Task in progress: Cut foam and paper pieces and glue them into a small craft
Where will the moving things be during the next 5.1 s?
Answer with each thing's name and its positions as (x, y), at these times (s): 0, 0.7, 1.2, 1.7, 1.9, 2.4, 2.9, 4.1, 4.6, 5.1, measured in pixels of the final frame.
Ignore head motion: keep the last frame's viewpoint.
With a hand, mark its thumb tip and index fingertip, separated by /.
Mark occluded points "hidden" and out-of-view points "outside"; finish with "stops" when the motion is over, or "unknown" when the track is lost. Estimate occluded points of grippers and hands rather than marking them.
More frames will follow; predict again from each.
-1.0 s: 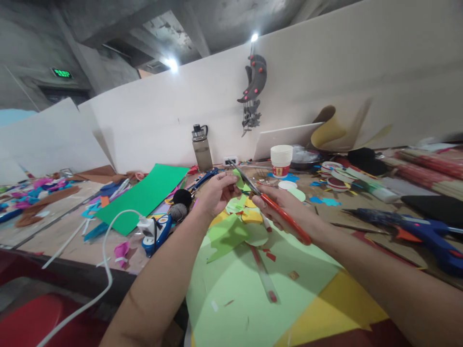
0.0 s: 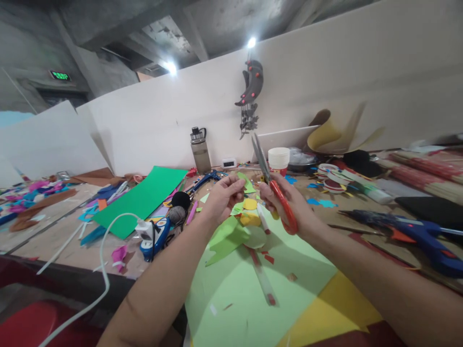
red-handled scissors: (273, 188) (289, 185) (274, 195) (272, 202) (271, 204) (270, 205) (267, 205) (276, 211) (277, 212) (275, 220)
small green paper cutout: (244, 181) (250, 187) (228, 174) (230, 175) (231, 173) (234, 175) (235, 176) (241, 187) (247, 190) (247, 189)
left hand: (247, 180)/(239, 184) (259, 188)/(252, 191) (234, 174)/(230, 177) (234, 174)/(228, 177) (236, 174)/(230, 177) (238, 175)/(230, 172) (239, 175)/(230, 172) (244, 188)/(238, 187) (253, 196)/(248, 191) (253, 196)/(249, 196)
right hand: (255, 186)/(259, 180) (257, 189)/(265, 183) (252, 190)/(259, 195) unknown

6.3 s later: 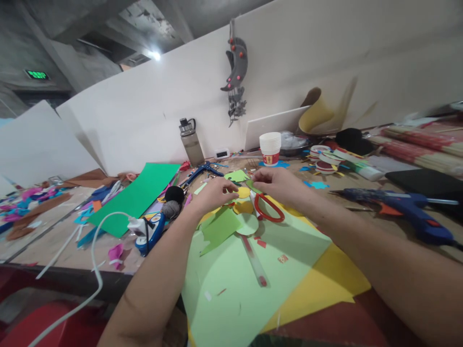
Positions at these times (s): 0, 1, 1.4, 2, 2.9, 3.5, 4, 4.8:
yellow circle cutout: (243, 206) (243, 206) (243, 206) (243, 206) (243, 206) (238, 184) (247, 158) (238, 173)
pale green paper circle: hidden (222, 203) (222, 203) (222, 203) (222, 203) (226, 190) hidden hidden
left hand: (238, 194)/(239, 194) (224, 194)/(222, 196) (215, 197)/(218, 194) (210, 187)/(210, 187) (214, 198)/(214, 199) (221, 183)/(223, 180) (220, 179)/(223, 175) (242, 181)/(238, 173)
right hand: (255, 185)/(253, 188) (253, 191)/(251, 193) (252, 193)/(247, 196) (247, 197)/(244, 197) (243, 207)/(247, 204) (242, 179)/(255, 184) (254, 155)/(264, 161) (241, 168)/(252, 175)

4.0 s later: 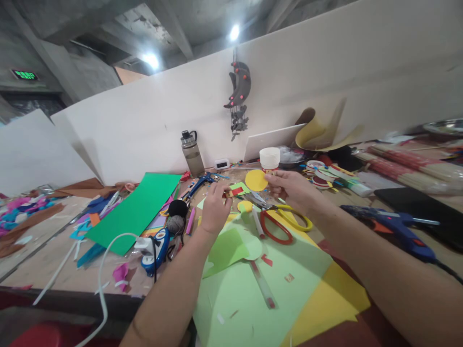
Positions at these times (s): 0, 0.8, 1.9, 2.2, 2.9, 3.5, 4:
yellow circle cutout: (256, 180) (246, 193) (248, 194) (247, 199) (244, 203) (252, 204) (252, 206)
left hand: (226, 195)/(229, 191) (249, 199)/(244, 190) (238, 200)/(235, 194) (233, 207)/(234, 204) (244, 200)/(241, 200) (255, 202)/(247, 202) (257, 202)/(249, 204)
right hand: (262, 176)/(270, 180) (248, 187)/(258, 193) (251, 187)/(261, 192) (250, 192)/(261, 195) (252, 186)/(255, 192) (251, 189)/(256, 190) (249, 189)/(255, 192)

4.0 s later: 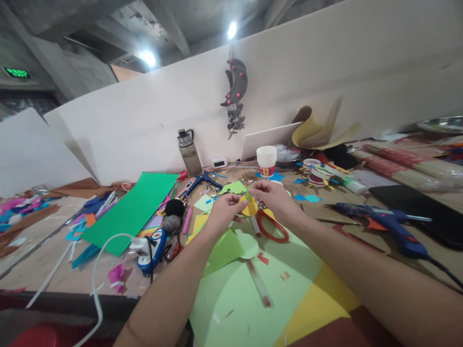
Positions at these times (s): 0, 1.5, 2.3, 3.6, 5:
yellow circle cutout: (248, 205) (223, 226) (223, 226) (225, 223) (242, 207)
pale green paper circle: hidden (229, 200) (244, 204) (241, 211) (241, 211)
left hand: (253, 201)/(245, 203) (230, 210)/(224, 198) (238, 212)/(240, 194) (223, 227)/(227, 216) (246, 201)/(241, 204)

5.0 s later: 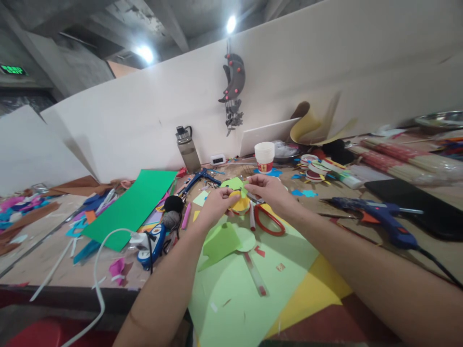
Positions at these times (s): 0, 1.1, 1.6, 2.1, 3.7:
yellow circle cutout: (239, 202) (229, 192) (231, 190) (234, 196) (269, 220)
blue hot glue gun: (379, 213) hidden (390, 196) (340, 175) hidden
left hand: (244, 196)/(239, 199) (233, 187)/(228, 188) (235, 188)/(230, 186) (239, 191)/(235, 191) (273, 220)/(268, 214)

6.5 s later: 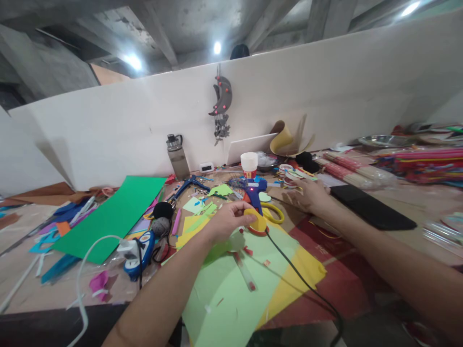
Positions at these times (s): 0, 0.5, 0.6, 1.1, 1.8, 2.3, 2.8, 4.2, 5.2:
yellow circle cutout: (255, 221) (256, 221) (255, 222) (256, 221) (223, 195) stops
blue hot glue gun: (252, 191) (252, 191) (252, 191) (252, 191) (262, 175) (254, 189) stops
left hand: (259, 220)/(254, 215) (259, 219)/(255, 216) (259, 221)/(255, 216) (260, 219)/(255, 216) (228, 191)/(224, 192) (221, 197)/(219, 195) (228, 198)/(225, 197) stops
right hand: (288, 189)/(289, 186) (285, 199)/(291, 195) (289, 199)/(291, 196) (272, 195)/(267, 204) (257, 183)/(255, 179) (248, 199)/(250, 202) (248, 197)/(247, 201) (248, 200)/(251, 206) (249, 198)/(254, 206)

